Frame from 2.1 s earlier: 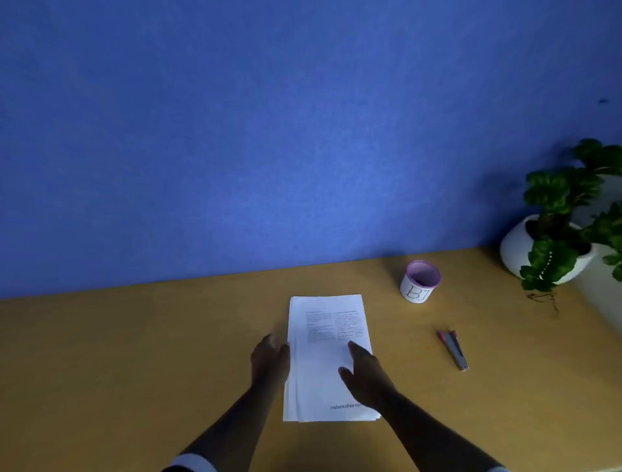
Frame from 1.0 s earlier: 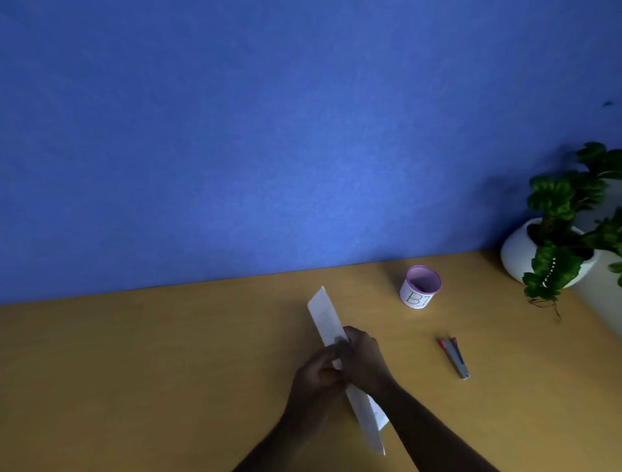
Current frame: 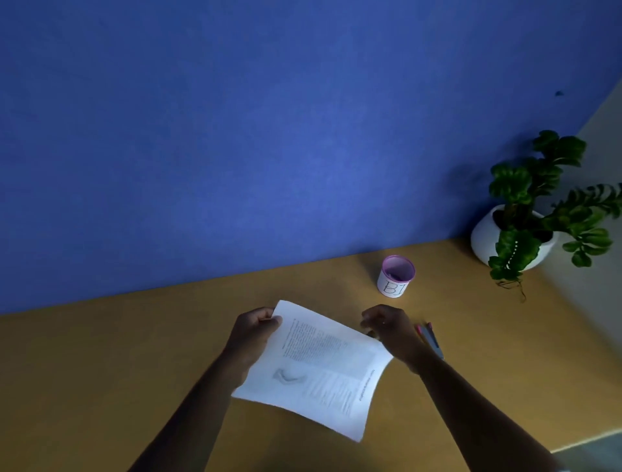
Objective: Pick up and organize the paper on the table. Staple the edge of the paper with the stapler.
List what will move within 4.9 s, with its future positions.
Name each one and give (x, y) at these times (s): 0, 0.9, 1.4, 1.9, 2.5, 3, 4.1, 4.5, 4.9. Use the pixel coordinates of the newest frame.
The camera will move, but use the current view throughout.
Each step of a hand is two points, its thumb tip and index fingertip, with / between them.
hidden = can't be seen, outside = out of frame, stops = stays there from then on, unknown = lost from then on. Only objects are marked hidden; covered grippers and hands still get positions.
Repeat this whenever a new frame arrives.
stack of printed white paper: (317, 368) (321, 374) (330, 372) (316, 358) (324, 310) (317, 302) (301, 286) (304, 287) (308, 285)
small metal and red stapler: (431, 340) (394, 321) (369, 307) (330, 337) (330, 346) (337, 336) (329, 316) (331, 313) (321, 322)
left hand: (278, 319)/(287, 324) (281, 326)/(287, 331) (289, 325)/(299, 328) (293, 318)/(300, 319) (301, 324)/(307, 333) (307, 322)/(317, 344) (299, 307)/(315, 336) (303, 303)/(318, 332) (303, 306)/(315, 336)
right hand: (372, 325)/(364, 324) (422, 329)/(434, 328) (367, 310)/(378, 300) (333, 357)/(332, 327) (319, 347)/(324, 333) (325, 333)/(324, 336) (319, 313)/(319, 321) (319, 309)/(324, 320) (319, 309)/(314, 320)

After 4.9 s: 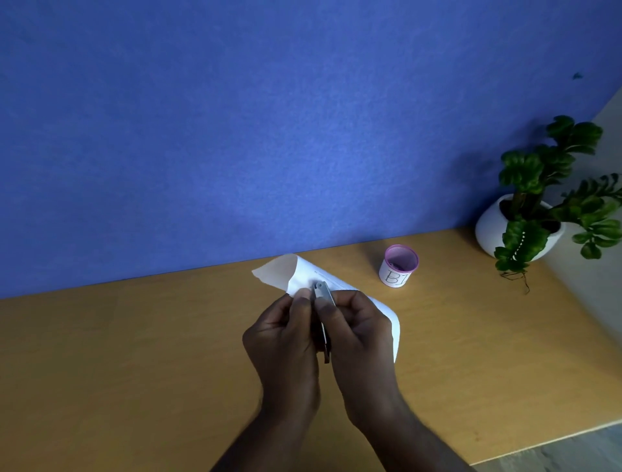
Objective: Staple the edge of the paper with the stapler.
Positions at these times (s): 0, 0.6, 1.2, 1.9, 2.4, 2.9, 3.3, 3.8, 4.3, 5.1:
stack of printed white paper: (309, 274) (299, 276) (288, 280) (292, 276) (300, 278) (298, 280) (292, 283) (294, 291) (332, 366) (335, 340)
small metal and red stapler: (324, 313) (338, 312) (334, 306) (334, 305) (337, 302) (337, 303) (340, 305) (335, 297) (376, 292) (367, 282)
left hand: (304, 296)/(316, 327) (301, 293)/(319, 318) (303, 296)/(321, 314) (305, 300)/(316, 319) (309, 298)/(314, 328) (308, 297)/(308, 326) (309, 297)/(309, 324) (313, 318)/(311, 338) (305, 298)/(314, 304) (291, 281)/(293, 264)
right hand: (321, 300)/(315, 311) (336, 298)/(325, 303) (323, 307)/(323, 302) (324, 307)/(325, 296) (325, 304)/(324, 290) (327, 303)/(327, 282) (331, 301)/(334, 278) (337, 298)/(329, 278) (374, 283)/(372, 278) (348, 292)/(354, 283)

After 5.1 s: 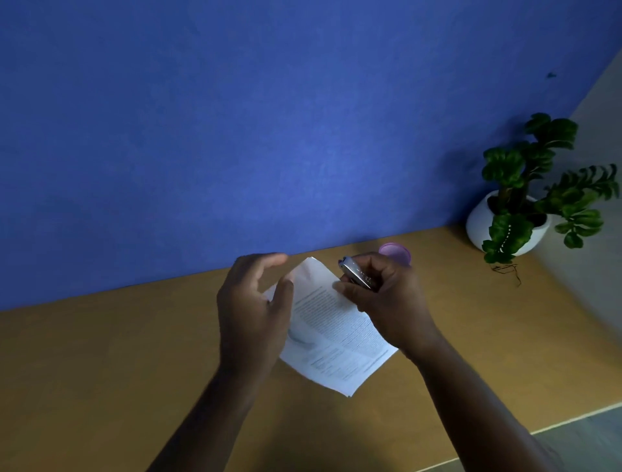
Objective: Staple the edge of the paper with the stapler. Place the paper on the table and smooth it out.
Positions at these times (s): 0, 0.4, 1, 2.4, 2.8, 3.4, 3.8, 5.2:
stack of printed white paper: (328, 331) (314, 280) (328, 277) (320, 277) (308, 270) (303, 264) (302, 262) (361, 344)
small metal and red stapler: (357, 274) (321, 309) (323, 317) (335, 303) (330, 304) (327, 296) (326, 295) (345, 321)
left hand: (284, 276)/(286, 259) (297, 283)/(302, 287) (286, 290)/(300, 287) (299, 294)/(317, 296) (298, 288)/(315, 295) (291, 281)/(309, 285) (293, 280)/(307, 299) (299, 318)/(306, 319)
right hand: (339, 285)/(345, 276) (320, 301)/(319, 298) (307, 316)/(315, 300) (328, 304)/(328, 307) (320, 302)/(322, 305) (314, 296)/(319, 294) (313, 291)/(321, 288) (339, 319)/(342, 324)

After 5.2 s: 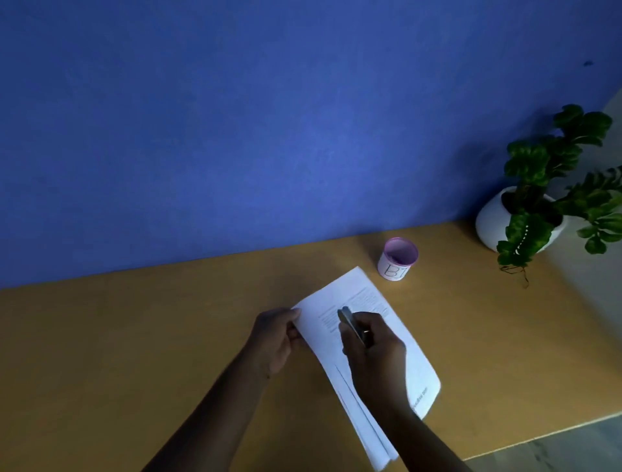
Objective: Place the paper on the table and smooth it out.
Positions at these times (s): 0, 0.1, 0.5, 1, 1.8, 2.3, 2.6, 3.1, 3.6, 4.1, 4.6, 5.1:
stack of printed white paper: (364, 346) (349, 367) (343, 360) stops
small metal and red stapler: (350, 325) (341, 336) (325, 342) (301, 322) (294, 318) (293, 319) (296, 319) (294, 318) (297, 314) (302, 312) (391, 309) (425, 306)
left hand: (299, 316)/(306, 317) (292, 322)/(297, 323) (285, 317)/(287, 326) (285, 312)/(284, 312) (289, 339)/(281, 315) (290, 337)/(282, 316) (291, 335)/(282, 317) (291, 335)/(282, 316) (293, 336)/(282, 315) (292, 336)/(282, 313) (292, 339)/(279, 309) (292, 338)/(279, 307)
right hand: (344, 322)/(347, 327) (334, 334)/(336, 338) (320, 340)/(325, 351) (298, 322)/(301, 330) (294, 318)/(299, 325) (292, 321)/(297, 322) (296, 322)/(300, 323) (294, 321)/(300, 317) (296, 317)/(300, 325) (301, 311)/(302, 323) (389, 313)/(386, 312) (424, 315)/(425, 312)

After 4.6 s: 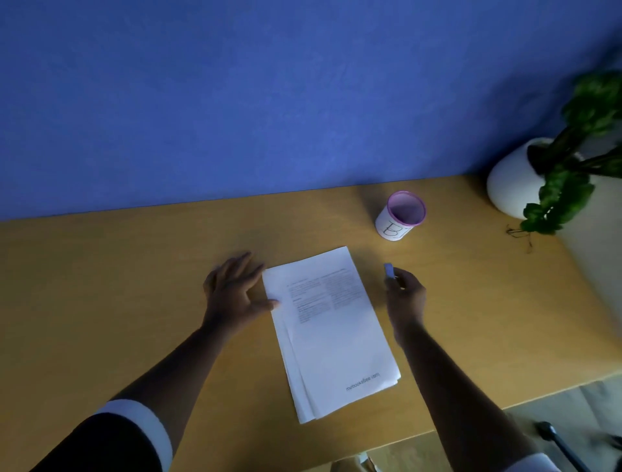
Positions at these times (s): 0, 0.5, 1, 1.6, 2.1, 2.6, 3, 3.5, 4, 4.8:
small metal and red stapler: (392, 273) (426, 270) (425, 273) (428, 282) stops
left hand: (278, 302)/(262, 266) (278, 301)/(263, 265) (281, 301)/(265, 264) (279, 300)/(266, 265) (278, 299)/(267, 266) (277, 300)/(267, 267) (277, 302)/(265, 265) (259, 283)/(250, 254) (258, 286)/(252, 255) (267, 307)/(253, 285)
right hand: (388, 277)/(384, 275) (424, 279)/(425, 276) (413, 278)/(430, 269) (279, 270)/(281, 265) (273, 272)/(275, 272) (279, 271)/(282, 266) (332, 239)/(328, 238) (420, 202)/(421, 204) (416, 206)/(418, 206) (317, 335)/(328, 295)

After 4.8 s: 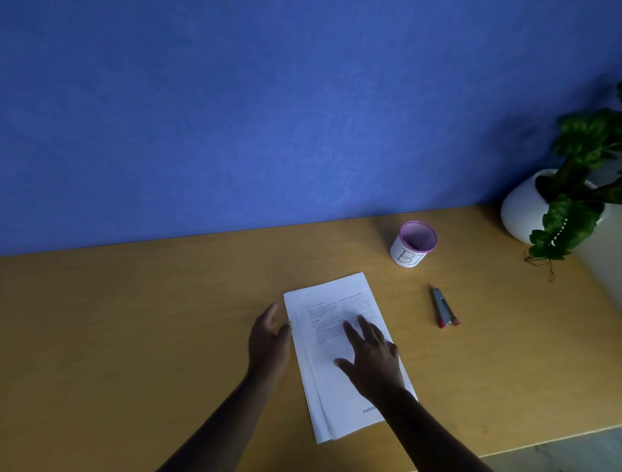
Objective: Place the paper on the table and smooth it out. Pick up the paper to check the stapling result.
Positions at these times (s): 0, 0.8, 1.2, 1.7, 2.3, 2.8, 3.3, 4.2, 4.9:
stack of printed white paper: (346, 354) (347, 356) (335, 347) (332, 296) (331, 286) (331, 282) (331, 282) (327, 304) (325, 328)
small metal and red stapler: (443, 308) (443, 308) (443, 308) (443, 308) (443, 308) (443, 308) (443, 308) (443, 308) (437, 296)
left hand: (286, 326)/(274, 306) (305, 333)/(303, 332) (291, 321)/(296, 318) (281, 283)/(291, 288) (280, 289)/(293, 294) (282, 282)/(291, 278) (272, 264)/(285, 274) (270, 251)/(280, 267) (282, 268)/(294, 273)
right hand: (333, 356)/(344, 318) (333, 355)/(343, 325) (376, 318)/(368, 313) (374, 290)/(369, 287) (370, 292)/(369, 292) (372, 287)/(370, 292) (370, 283)/(370, 289) (374, 274)/(369, 282) (433, 295)/(448, 295)

